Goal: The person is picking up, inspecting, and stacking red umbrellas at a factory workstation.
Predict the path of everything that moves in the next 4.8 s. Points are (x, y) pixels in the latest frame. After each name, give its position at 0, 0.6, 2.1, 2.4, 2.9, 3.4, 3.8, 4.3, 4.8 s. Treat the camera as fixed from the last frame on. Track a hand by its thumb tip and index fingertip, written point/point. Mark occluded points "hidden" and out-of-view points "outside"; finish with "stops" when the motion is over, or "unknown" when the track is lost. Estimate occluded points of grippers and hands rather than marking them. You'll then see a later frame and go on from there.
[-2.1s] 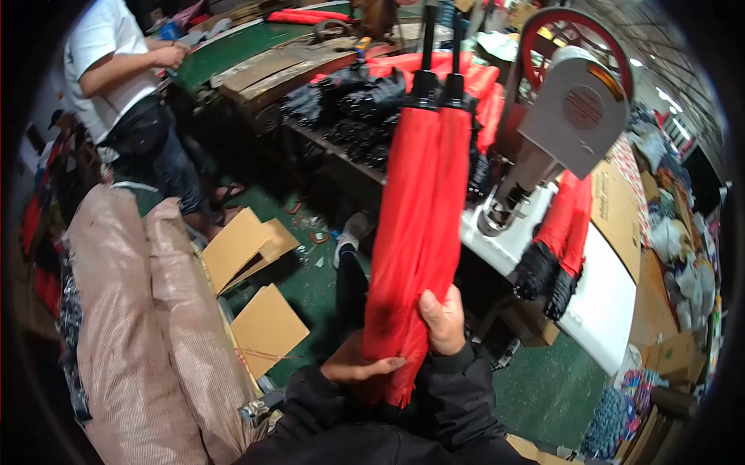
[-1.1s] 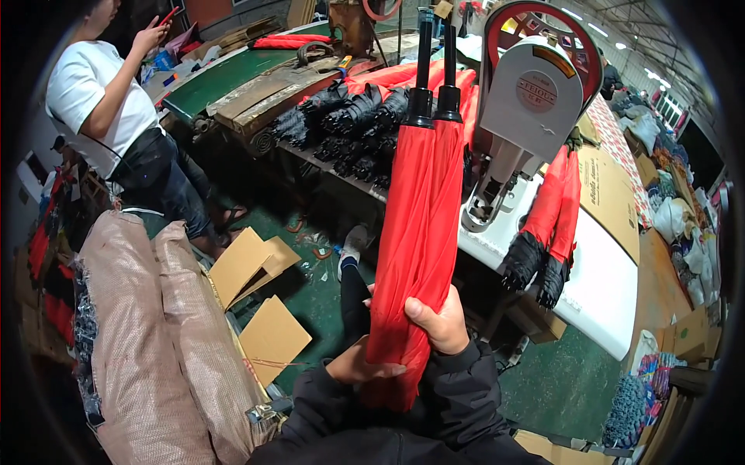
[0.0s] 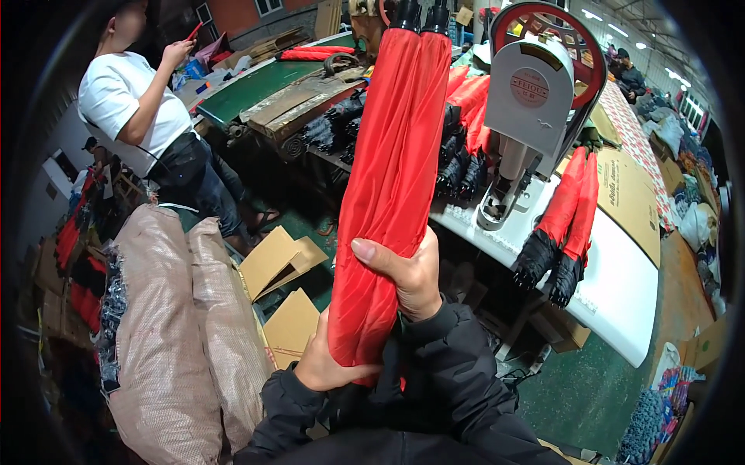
pair of red folded umbrellas with black trim: (387, 198) (379, 305) (366, 333) (404, 335) (423, 317) (420, 318) (420, 322) (428, 323) (432, 323)
left hand: (380, 365)/(345, 295) (329, 448)/(328, 388) outside/(320, 417) (327, 460)/(342, 406) (352, 440)/(362, 382) (358, 435)/(364, 378) (359, 435)/(366, 379) (362, 436)/(372, 380) (366, 434)/(377, 381)
right hand: (360, 243)/(366, 209) (373, 301)/(363, 282) (342, 340)/(345, 324) (387, 331)/(388, 321) (426, 294)/(421, 288) (431, 290)/(422, 285) (431, 292)/(423, 287) (436, 300)/(436, 289) (442, 298)/(440, 288)

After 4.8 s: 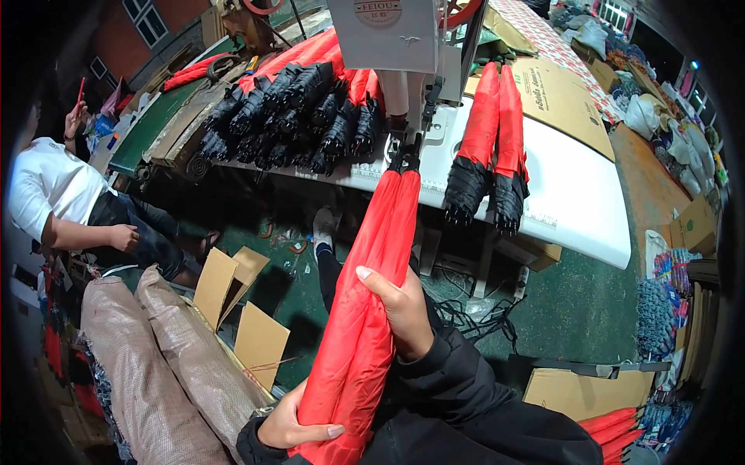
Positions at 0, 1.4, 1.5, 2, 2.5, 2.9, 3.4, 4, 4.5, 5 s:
pair of red folded umbrellas with black trim: (367, 296) (371, 300) (371, 301) (377, 311) (429, 295) (511, 260) (593, 208) (537, 161) stops
left hand: (344, 432)/(339, 373) (337, 418)/(342, 378) (337, 419)/(342, 377) (349, 452)/(345, 380) (385, 423)/(386, 366) (468, 367)/(450, 277) (384, 327)/(398, 313) (364, 324)/(371, 314) (380, 333)/(384, 324) (376, 332)/(380, 324)

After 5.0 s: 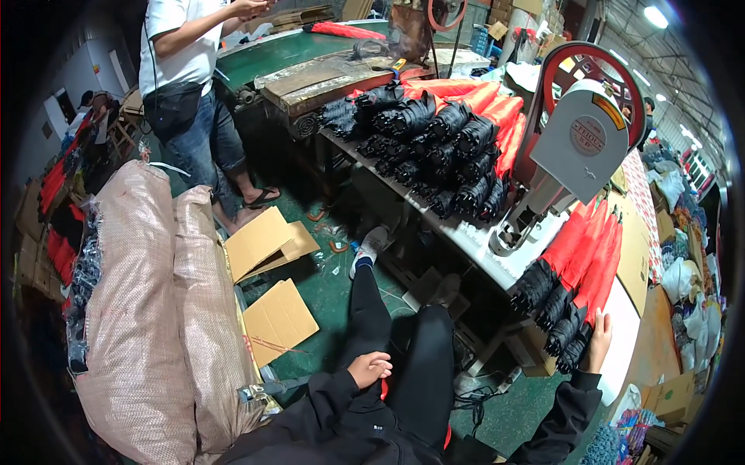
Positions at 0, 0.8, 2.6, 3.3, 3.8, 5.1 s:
left hand: (383, 364)/(389, 358) (387, 363)/(394, 357) (399, 334)/(402, 334) stops
right hand: (599, 311)/(603, 310) (587, 343)/(593, 336) outside outside outside outside

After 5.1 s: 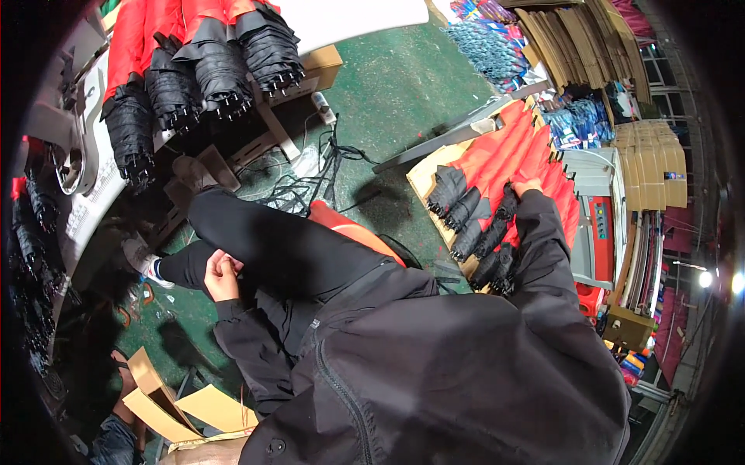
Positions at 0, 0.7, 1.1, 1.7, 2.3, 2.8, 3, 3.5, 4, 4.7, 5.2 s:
pair of red folded umbrellas with black trim: (510, 186) (499, 187) (491, 198) (487, 197) (499, 194) (477, 191) (497, 179) (504, 133) (508, 88) outside hidden
left hand: (220, 259)/(219, 252) (219, 258)/(218, 250) (218, 259)/(218, 250) (220, 260)/(220, 249) (221, 260)/(221, 250) (220, 263)/(218, 253) (233, 247)/(232, 236) (238, 234)/(236, 224) (232, 236)/(230, 226) (178, 302)/(163, 272) (224, 389)/(143, 382)
right hand: (506, 180)/(526, 181) (493, 188)/(512, 181) (481, 207)/(490, 212) (470, 192)/(486, 202) (478, 180)/(500, 198) (455, 182)/(458, 195) (482, 173)/(479, 180) (494, 131)/(487, 126) (475, 104)/(497, 113) (360, 165)/(502, 37) (239, 378)/(165, 321)

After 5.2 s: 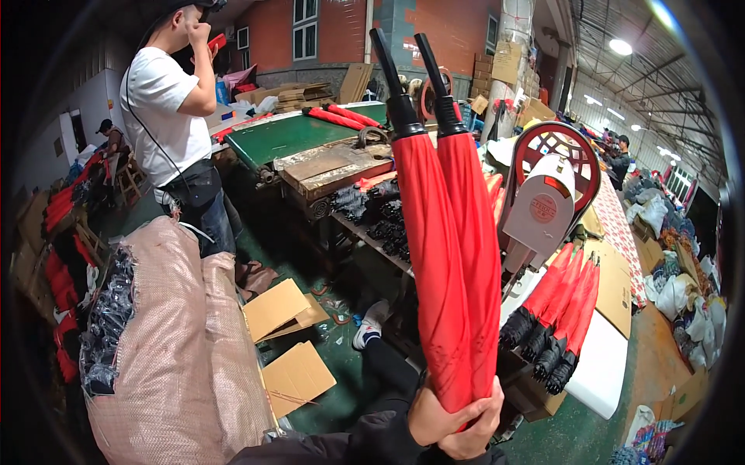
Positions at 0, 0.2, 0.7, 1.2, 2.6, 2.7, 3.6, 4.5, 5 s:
pair of red folded umbrellas with black trim: (454, 267) (455, 261) (477, 278) (486, 318) (489, 326) (492, 326) (490, 325) (464, 322) (467, 325)
left hand: (487, 399)/(474, 363) (476, 391)/(462, 358) (449, 385)/(434, 347) (454, 408)/(447, 367) (449, 419)/(451, 390) (450, 420)/(453, 390) (453, 420)/(452, 380) (429, 424)/(433, 389) (427, 429)/(434, 395)
right hand: (440, 410)/(499, 376) (427, 404)/(485, 373) (409, 424)/(455, 376) (483, 371)/(463, 345) (460, 385)/(452, 352) (459, 384)/(454, 352) (447, 385)/(454, 357) (441, 377)/(434, 354) (443, 380)/(435, 354)

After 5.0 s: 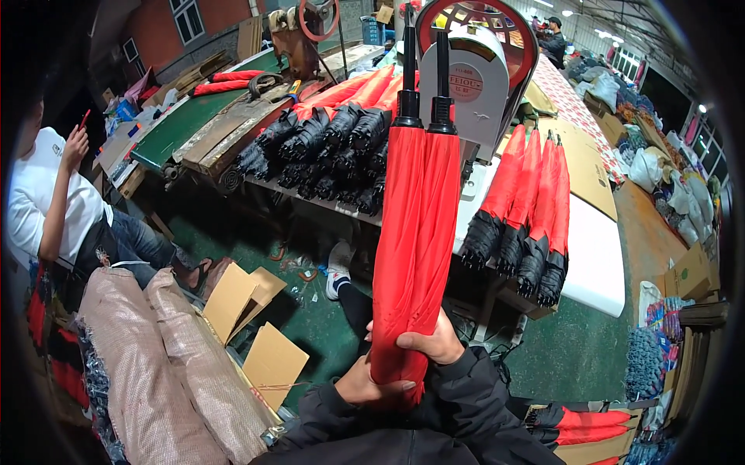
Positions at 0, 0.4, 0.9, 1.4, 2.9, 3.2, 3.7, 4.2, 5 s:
pair of red folded umbrellas with black trim: (413, 256) (427, 245) (335, 226) (323, 350) (391, 348) (391, 337) (392, 335) (392, 338) (395, 341)
left hand: (411, 387)/(408, 344) (419, 385)/(389, 342) (360, 402)/(325, 342) outside/(312, 420) outside/(358, 412) (375, 458)/(361, 400) (374, 456)/(360, 398) unknown
right hand: (398, 340)/(384, 305) (397, 330)/(389, 304) (323, 337)/(306, 301) (319, 359)/(305, 344) (392, 321)/(384, 316) (396, 305)/(387, 300) (397, 299)/(386, 296) stops

